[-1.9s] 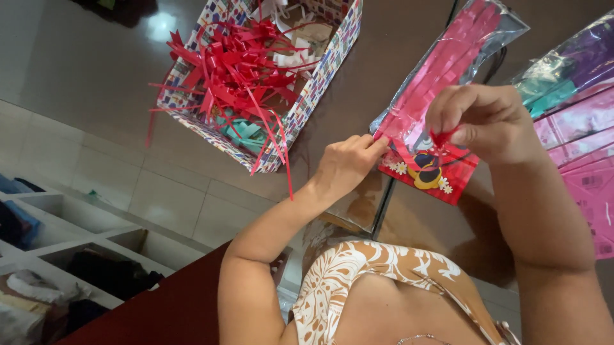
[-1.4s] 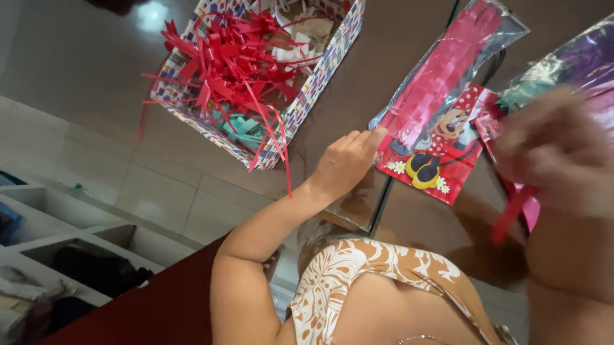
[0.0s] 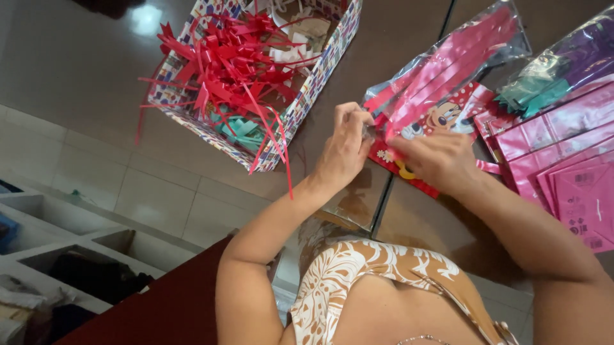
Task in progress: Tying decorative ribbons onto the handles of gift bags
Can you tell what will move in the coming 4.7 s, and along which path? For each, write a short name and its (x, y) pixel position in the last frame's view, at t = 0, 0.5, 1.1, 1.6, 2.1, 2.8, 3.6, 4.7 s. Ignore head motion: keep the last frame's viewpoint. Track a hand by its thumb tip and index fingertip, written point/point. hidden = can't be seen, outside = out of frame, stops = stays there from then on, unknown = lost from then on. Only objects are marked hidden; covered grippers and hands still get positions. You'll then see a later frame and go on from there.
red pull-bow ribbon: (485, 167) (406, 192) (401, 169) (426, 124) (449, 116) (452, 89) (457, 119) (475, 159)
clear plastic pack of red ribbons: (446, 69) (447, 65) (471, 46) stops
left hand: (371, 140)/(371, 124) (352, 144)/(368, 94) (418, 155)/(404, 119) (447, 123)/(431, 81) (467, 98)/(467, 87) (456, 106)/(447, 81) (467, 112)/(479, 113) (477, 144)/(485, 158)
right hand: (402, 155)/(390, 145) (391, 204)/(388, 165) (416, 128)/(430, 102) (452, 90)/(497, 68) (483, 83)/(522, 55) (456, 90)/(503, 59) (452, 83)/(458, 57) outside

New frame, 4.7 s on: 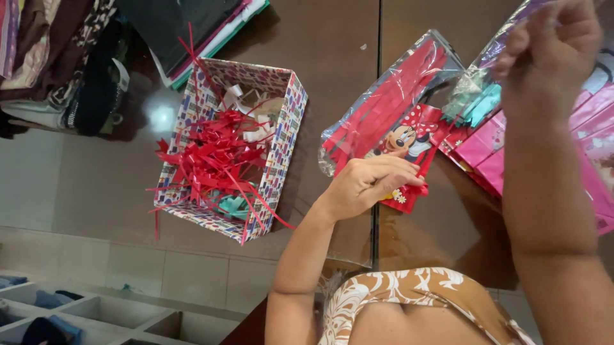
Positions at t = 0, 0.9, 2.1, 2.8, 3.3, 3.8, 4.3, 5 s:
red pull-bow ribbon: (419, 185) (383, 139) (382, 138) (375, 142) (361, 121) (363, 126) (381, 135) (205, 162)
left hand: (402, 178)/(420, 185) (383, 144)/(380, 141) (377, 145)/(379, 135) (368, 137)/(374, 131) (356, 135)/(352, 113) (362, 131)/(363, 121) (359, 187)/(367, 187) (218, 163)/(193, 154)
right hand: outside/(538, 14) (375, 132)/(382, 127) (368, 132)/(377, 122) (372, 128)/(368, 114) (370, 122)/(371, 109) (371, 129)/(370, 121) (400, 101)/(411, 97) (338, 195)/(325, 191)

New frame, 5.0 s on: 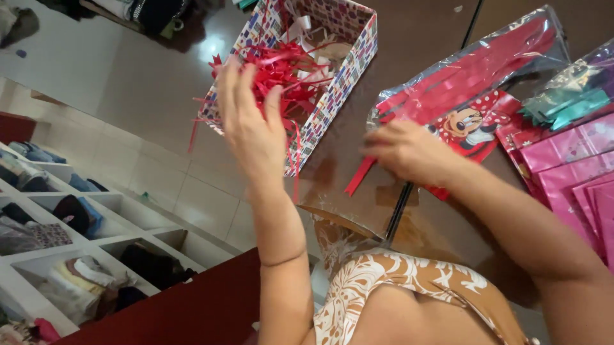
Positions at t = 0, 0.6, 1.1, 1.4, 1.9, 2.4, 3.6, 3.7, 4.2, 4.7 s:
red pull-bow ribbon: (365, 171) (448, 114) (480, 90) (569, 46) (473, 95) (464, 110) (453, 93) (450, 93) (460, 111) (469, 106)
red pull-bow ribbon: (361, 176) (437, 155) (409, 168) (407, 180) (417, 180) stops
left hand: (278, 87)/(257, 70) (387, 125)/(389, 89) (422, 144)/(424, 113) (431, 158)/(447, 135) (466, 86)/(478, 72) (465, 126)/(459, 100) (455, 99)/(461, 97) (454, 96)/(462, 100) (462, 110)/(472, 113) (451, 109)/(464, 114)
right hand: (381, 161)/(368, 152) (443, 139)/(456, 131) (481, 101)/(490, 108) (554, 50)/(565, 54) (479, 96)/(498, 77) (461, 109)/(478, 107) (458, 86)/(452, 99) (456, 85)/(451, 98) (454, 83)/(452, 95) (458, 115)/(461, 89)

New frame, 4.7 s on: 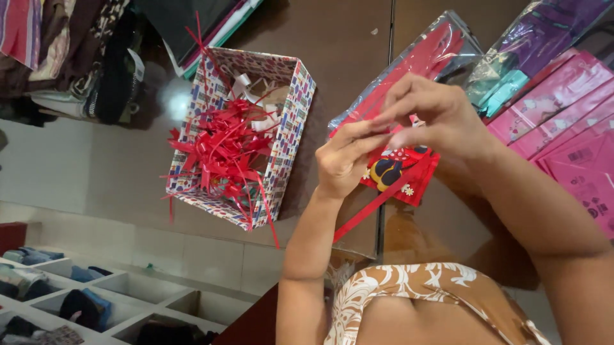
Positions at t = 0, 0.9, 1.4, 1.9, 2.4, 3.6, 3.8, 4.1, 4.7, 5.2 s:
red pull-bow ribbon: (391, 132) (425, 185) (411, 153) (411, 137) (405, 136) (397, 129) (401, 137) (387, 143) (386, 122) (379, 129)
left hand: (378, 138)/(390, 141) (408, 170)/(428, 182) (376, 134)/(408, 147) (397, 150)/(411, 139) (405, 145)/(397, 143) (406, 164)/(418, 160) (400, 170)/(413, 168) (374, 126)/(365, 118) (375, 126)/(378, 120) (374, 120)/(376, 113)
right hand: (385, 143)/(381, 119) outside/(541, 0) (451, 33)/outside (392, 114)/(401, 108) (388, 127)/(399, 121) (384, 110)/(398, 106) (381, 118)/(399, 109) (381, 111)/(396, 103) (391, 113)/(394, 102) (374, 127)/(369, 119)

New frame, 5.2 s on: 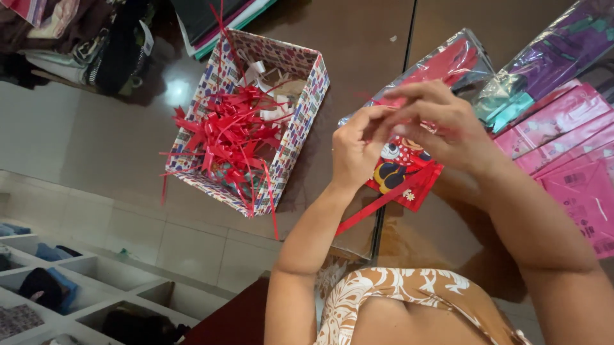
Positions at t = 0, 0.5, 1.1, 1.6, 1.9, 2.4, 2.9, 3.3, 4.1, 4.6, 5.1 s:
red pull-bow ribbon: (395, 129) (378, 100) (399, 121) (202, 120) (240, 104) (242, 99) hidden hidden hidden hidden hidden
red pull-bow ribbon: (386, 198) (386, 198) (386, 198) (386, 198) (366, 215) (369, 210) (370, 166) (386, 139) (403, 130) (388, 150) (404, 131)
left hand: (392, 120)/(396, 113) (380, 127)/(396, 95) (386, 149)/(394, 154) (190, 150)/(185, 128) (195, 150)/(205, 106) (207, 135)/(201, 121) (375, 168)/(365, 120) (353, 159)/(356, 158) (408, 140)/(402, 122) (409, 138)/(394, 118) (407, 132)/(408, 128)
right hand: (393, 126)/(389, 118) (396, 110)/(400, 104) (436, 99)/(441, 97) (400, 174)/(383, 152) (375, 220)/(370, 205) (375, 216)/(374, 207) (375, 179)/(374, 177) (422, 125)/(421, 120) (410, 130)/(419, 128) (404, 122)/(405, 118) (409, 109)/(416, 118)

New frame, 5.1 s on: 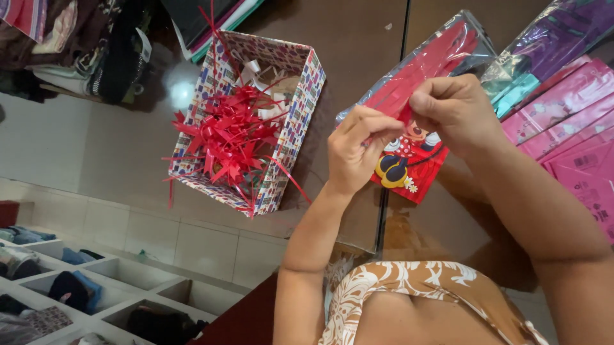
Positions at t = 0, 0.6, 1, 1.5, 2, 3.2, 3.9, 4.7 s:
red pull-bow ribbon: (401, 125) (405, 149) (393, 161) (443, 163) (426, 162) (419, 131) (399, 144) (392, 113)
left hand: (402, 126)/(403, 122) (408, 141)/(417, 144) (396, 141)/(401, 132) (420, 170)/(445, 163) (387, 132)/(437, 150) (403, 142)/(417, 141) (402, 130)/(409, 125) (391, 121)/(394, 114)
right hand: (405, 102)/(413, 110) (397, 104)/(405, 122) (401, 134)/(403, 121) (491, 51)/(501, 59) (545, 4)/outside (407, 92)/(417, 105) (396, 122)/(411, 110) (399, 120)/(394, 100)

